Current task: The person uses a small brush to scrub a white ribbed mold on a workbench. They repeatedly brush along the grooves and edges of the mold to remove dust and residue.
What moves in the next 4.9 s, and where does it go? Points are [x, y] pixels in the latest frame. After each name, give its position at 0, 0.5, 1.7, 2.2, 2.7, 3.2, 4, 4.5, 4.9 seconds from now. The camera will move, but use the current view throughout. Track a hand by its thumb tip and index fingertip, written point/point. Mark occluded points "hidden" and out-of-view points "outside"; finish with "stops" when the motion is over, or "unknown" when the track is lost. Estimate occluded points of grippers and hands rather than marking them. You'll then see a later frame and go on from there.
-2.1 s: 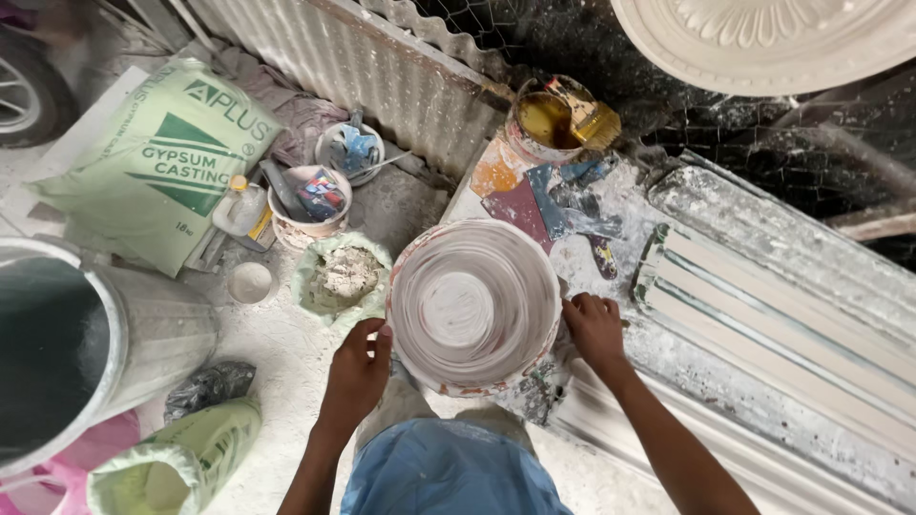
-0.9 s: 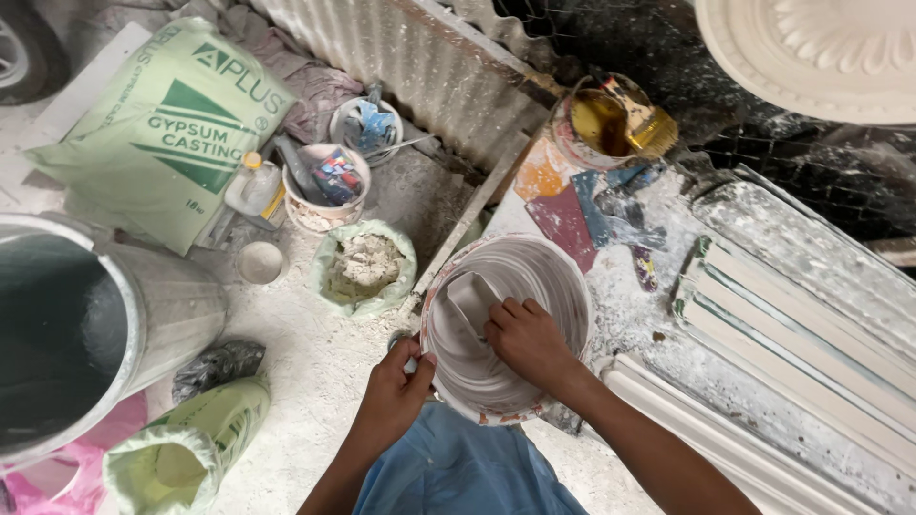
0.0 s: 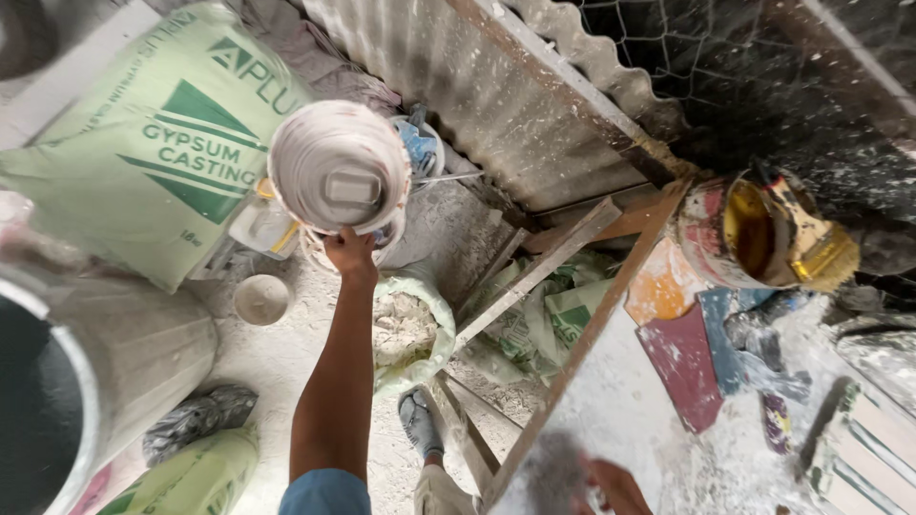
plaster-coated mixing bucket: [339, 169] [353, 192] [430, 247] stops
flat gray scraper card: [351, 189] [371, 203] hidden hidden hidden hidden hidden hidden hidden
small dark brush-like hand tool: [773, 403] [773, 403] [773, 403] [800, 457] [775, 446] [788, 386] [678, 393] [725, 482] outside
left hand: [347, 222]/[348, 229] [358, 239]/[355, 237] [858, 464]/[841, 422] [857, 486]/[832, 494] outside/[778, 501] [787, 408]/[798, 394] [736, 472]/[737, 425] outside outside
right hand: [575, 472]/[575, 444] outside outside outside outside outside outside outside outside

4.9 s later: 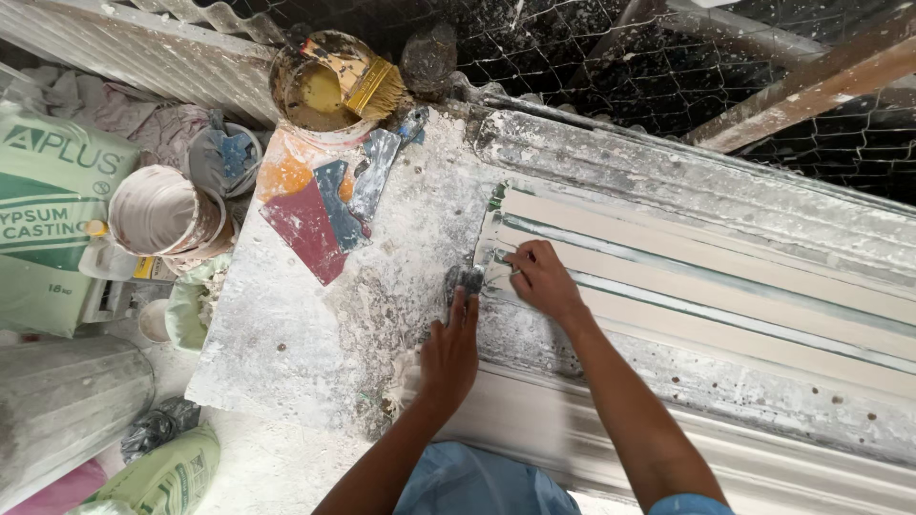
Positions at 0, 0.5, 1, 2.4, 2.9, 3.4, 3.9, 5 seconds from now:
small dark brush-like hand tool: [461, 289] [478, 288] [473, 292] [476, 277] [475, 277] [479, 272] [478, 283] [481, 265]
left hand: [464, 344]/[469, 298] [470, 338]/[479, 299] [466, 339]/[480, 298] [463, 328]/[479, 285] [469, 322]/[481, 284] [479, 316]/[483, 286] [480, 317]/[483, 284] [485, 302]/[485, 270]
right hand: [515, 276]/[506, 263] [524, 279]/[522, 267] [523, 275]/[518, 276] [527, 271]/[529, 259] [527, 274]/[532, 254] [529, 274]/[534, 255] stops

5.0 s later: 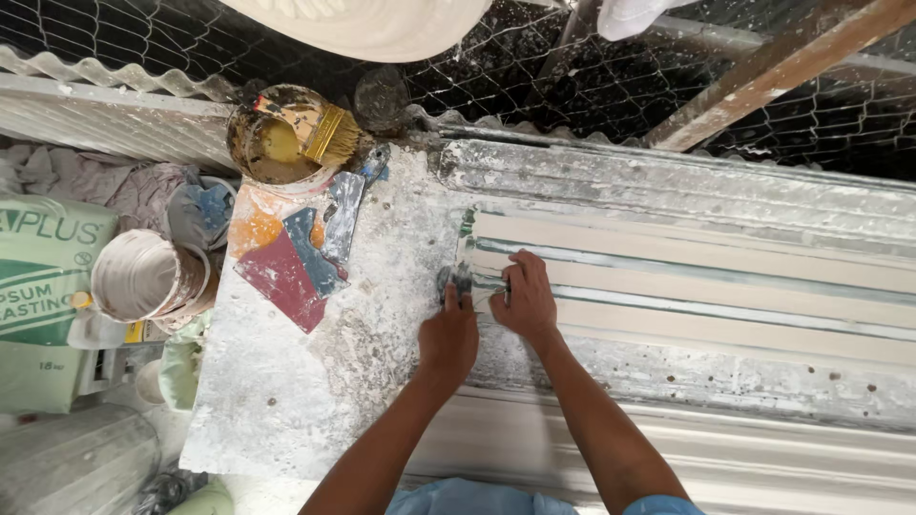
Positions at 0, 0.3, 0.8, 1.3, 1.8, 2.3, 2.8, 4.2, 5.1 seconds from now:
small dark brush-like hand tool: [454, 286] [458, 281] [452, 302] [449, 286] [453, 263] [452, 283] [456, 262] [459, 256] [466, 230]
left hand: [462, 322]/[459, 291] [460, 322]/[460, 291] [460, 344]/[459, 306] [446, 323]/[446, 286] [451, 316]/[454, 282] [459, 318]/[459, 282] [461, 297]/[462, 267] [464, 298]/[465, 264] [473, 269]/[471, 239]
right hand: [503, 291]/[506, 276] [505, 291]/[508, 277] [504, 288]/[508, 275] [502, 291]/[506, 276] [500, 291]/[503, 277] [497, 292]/[503, 277] [499, 301]/[501, 280] [509, 238]/[513, 226] [511, 240]/[510, 230]

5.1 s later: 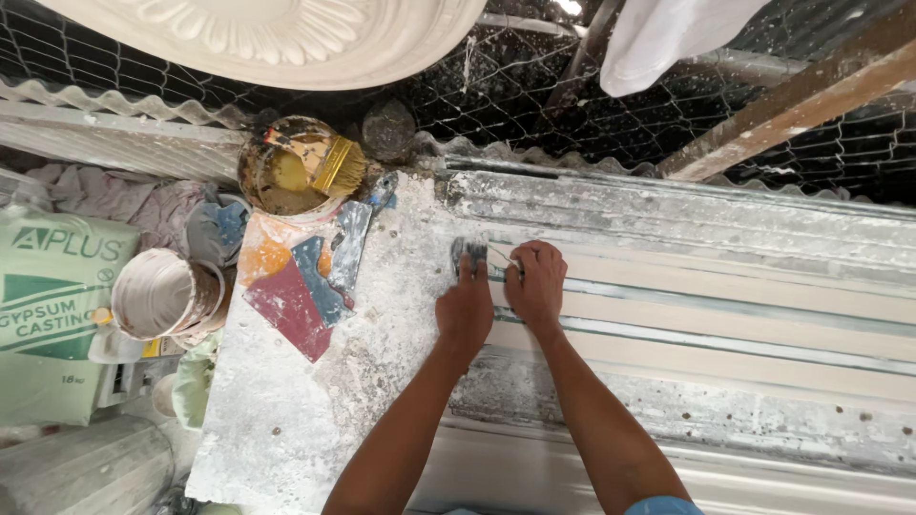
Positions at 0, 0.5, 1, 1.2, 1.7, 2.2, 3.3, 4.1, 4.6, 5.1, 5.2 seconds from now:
small dark brush-like hand tool: [468, 259] [467, 249] [473, 245] [468, 246] [447, 334] [443, 325] [460, 359] [490, 352] [469, 351] [470, 356] [504, 346]
left hand: [475, 299]/[473, 267] [465, 282]/[473, 257] [478, 274]/[483, 263] [454, 277]/[481, 248] [447, 363]/[448, 324] [448, 333]/[447, 305] [429, 375]/[473, 365] [454, 373]/[492, 364] [445, 365]/[485, 364] [446, 362]/[489, 362] [472, 365]/[509, 363]
right hand: [513, 270]/[512, 260] [509, 272]/[509, 268] [506, 272]/[506, 272] [508, 270]/[508, 266] [533, 302]/[532, 298] [695, 403]/[687, 392] [646, 382]/[711, 362] [642, 383]/[704, 359] stops

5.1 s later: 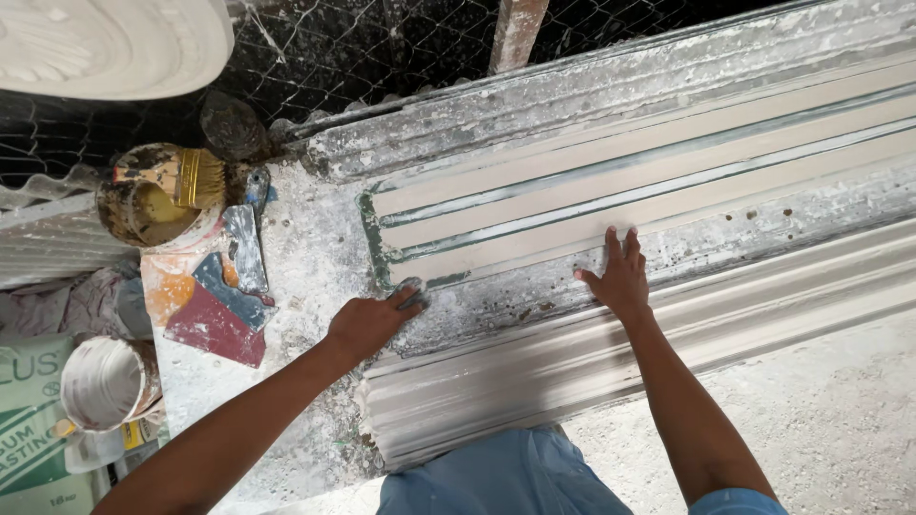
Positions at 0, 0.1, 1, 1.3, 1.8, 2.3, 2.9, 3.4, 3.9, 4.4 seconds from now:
small dark brush-like hand tool: [408, 298] [435, 278] [426, 283] [467, 267] [455, 282] [429, 300] [482, 281] [501, 280] [517, 274] [509, 272]
left hand: [388, 311]/[427, 297] [413, 305]/[446, 292] [402, 306]/[445, 289] [452, 290]/[478, 275] [425, 308]/[463, 292] [432, 312]/[434, 298] [447, 301]/[502, 287] [461, 299]/[516, 286] [485, 293]/[536, 283] [478, 286]/[527, 281]
right hand: [574, 271]/[614, 224] [577, 270]/[615, 224] [577, 273]/[614, 224] [576, 273]/[612, 224] [574, 273]/[611, 226] [574, 271]/[614, 224] [655, 255]/[673, 211] [680, 258]/[692, 214] stops

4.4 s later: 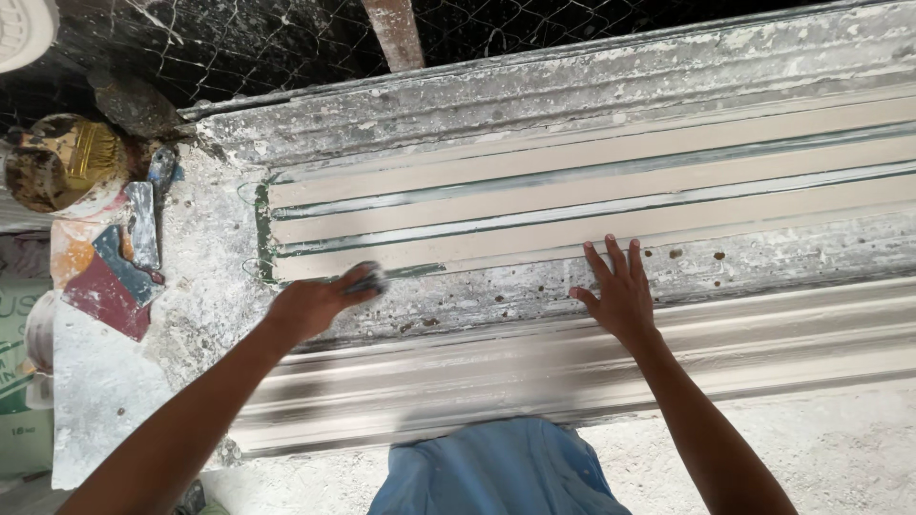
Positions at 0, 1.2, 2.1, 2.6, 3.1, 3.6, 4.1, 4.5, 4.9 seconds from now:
small dark brush-like hand tool: [365, 283] [400, 280] [489, 262] [561, 250] [476, 267] [498, 272] [516, 262] [610, 246] [522, 270]
left hand: [328, 293]/[383, 294] [364, 298]/[416, 296] [457, 284]/[496, 280] [543, 269]/[569, 263] [451, 290]/[488, 280] [467, 292]/[506, 286] [490, 281]/[523, 279] [591, 266]/[612, 264] [497, 287]/[527, 283]
right hand: [569, 292]/[588, 245] [573, 292]/[591, 245] [572, 291]/[589, 244] [571, 293]/[590, 245] [570, 290]/[588, 243] [632, 295]/[661, 241] stops

